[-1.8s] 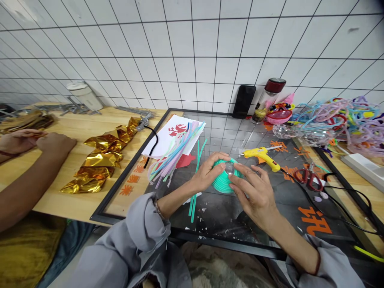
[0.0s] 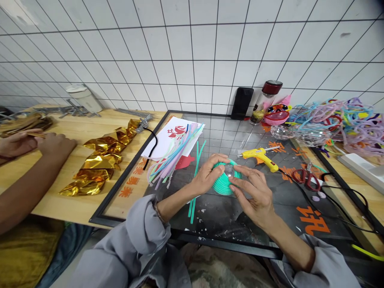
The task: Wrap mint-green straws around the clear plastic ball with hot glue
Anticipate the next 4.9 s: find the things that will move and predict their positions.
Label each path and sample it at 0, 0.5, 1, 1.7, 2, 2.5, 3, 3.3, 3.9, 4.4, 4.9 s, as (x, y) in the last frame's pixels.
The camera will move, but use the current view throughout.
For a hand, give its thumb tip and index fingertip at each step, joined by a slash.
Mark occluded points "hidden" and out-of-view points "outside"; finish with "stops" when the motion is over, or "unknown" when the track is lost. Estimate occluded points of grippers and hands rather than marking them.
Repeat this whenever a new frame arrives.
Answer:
left hand: (223, 166)/(230, 164) (223, 166)/(230, 164) (224, 166)/(230, 164) (225, 167)/(231, 164) (224, 167)/(231, 164) (224, 167)/(231, 165) (219, 161)/(230, 165) (223, 167)/(231, 165) (228, 172)/(232, 165) (234, 193)/(231, 163) (232, 190)/(230, 163)
right hand: (235, 185)/(228, 181) (235, 185)/(229, 181) (234, 185)/(230, 179) (233, 186)/(230, 179) (233, 185)/(231, 178) (233, 185)/(231, 178) (233, 186)/(230, 177) (233, 186)/(231, 176) (233, 186)/(231, 176) (236, 186)/(234, 174) (241, 176)/(249, 157)

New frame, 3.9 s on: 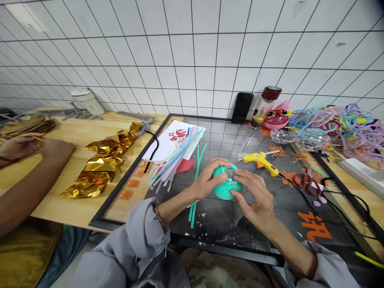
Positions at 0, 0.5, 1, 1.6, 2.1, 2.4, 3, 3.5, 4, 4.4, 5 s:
left hand: (228, 175)/(232, 169) (234, 197)/(232, 167) (233, 194)/(230, 166) (235, 197)/(234, 170) (235, 199)/(230, 166) (235, 199)/(227, 167) (236, 202)/(228, 174) (237, 203)/(228, 174) (235, 198)/(224, 171) stops
right hand: (233, 190)/(232, 180) (236, 190)/(234, 177) (242, 180)/(249, 161) (227, 175)/(221, 168) (233, 166)/(231, 167) (235, 166)/(230, 168) (245, 163)/(237, 170) (256, 158)/(249, 165) (252, 162)/(246, 155) (239, 170)/(236, 170) (239, 170)/(239, 176)

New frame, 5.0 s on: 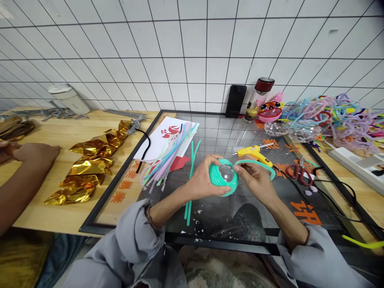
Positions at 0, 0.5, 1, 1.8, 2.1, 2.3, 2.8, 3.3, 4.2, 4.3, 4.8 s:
left hand: (229, 192)/(219, 166) (229, 190)/(217, 165) (229, 191)/(219, 165) (231, 191)/(221, 167) (229, 192)/(221, 167) (227, 193)/(221, 166) (228, 192)/(224, 165) (220, 183)/(220, 166) (219, 174)/(217, 164) (220, 175)/(216, 163) (222, 176)/(216, 162)
right hand: (233, 166)/(233, 171) (240, 166)/(236, 173) (243, 177)/(240, 184) (235, 173)/(232, 178) (242, 178)/(242, 182) (259, 209)/(254, 214) (234, 174)/(232, 153) (220, 188)/(223, 158) (219, 178)/(229, 157) (219, 177)/(229, 157) (216, 183)/(230, 155)

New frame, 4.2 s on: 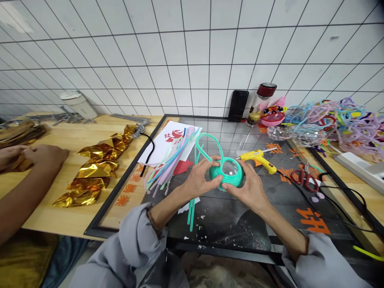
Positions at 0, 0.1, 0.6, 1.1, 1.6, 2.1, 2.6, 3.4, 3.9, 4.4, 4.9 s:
left hand: (222, 179)/(220, 168) (223, 180)/(219, 167) (225, 181)/(219, 167) (226, 186)/(218, 163) (227, 186)/(218, 164) (225, 184)/(218, 166) (226, 184)/(218, 169) (229, 187)/(224, 169) stops
right hand: (222, 183)/(232, 162) (222, 182)/(232, 162) (219, 188)/(233, 159) (219, 188)/(232, 159) (218, 191)/(232, 158) (220, 190)/(230, 159) (220, 187)/(231, 160) (237, 163)/(232, 164) (237, 174)/(234, 174) (234, 174)/(231, 174) (233, 174)/(228, 171)

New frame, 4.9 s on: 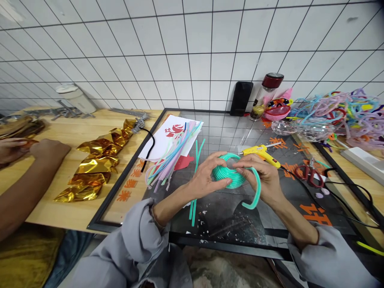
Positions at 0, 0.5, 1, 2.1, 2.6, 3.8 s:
left hand: (231, 182)/(227, 168) (229, 181)/(227, 170) (229, 182)/(224, 165) (230, 180)/(228, 167) (230, 180)/(227, 164) (231, 181)/(227, 159)

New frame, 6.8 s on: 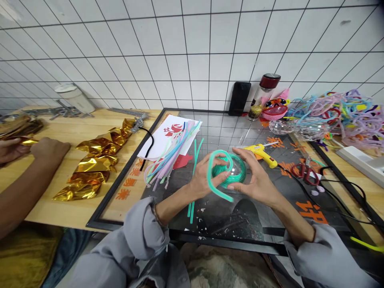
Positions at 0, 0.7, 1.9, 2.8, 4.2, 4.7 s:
left hand: (228, 173)/(226, 167) (233, 182)/(226, 163) (228, 178)/(224, 161) (231, 183)/(224, 159) stops
right hand: (225, 185)/(231, 151) (224, 185)/(232, 147) (241, 166)/(231, 161) (242, 168)/(229, 162) (236, 168)/(223, 158) (233, 170)/(222, 159)

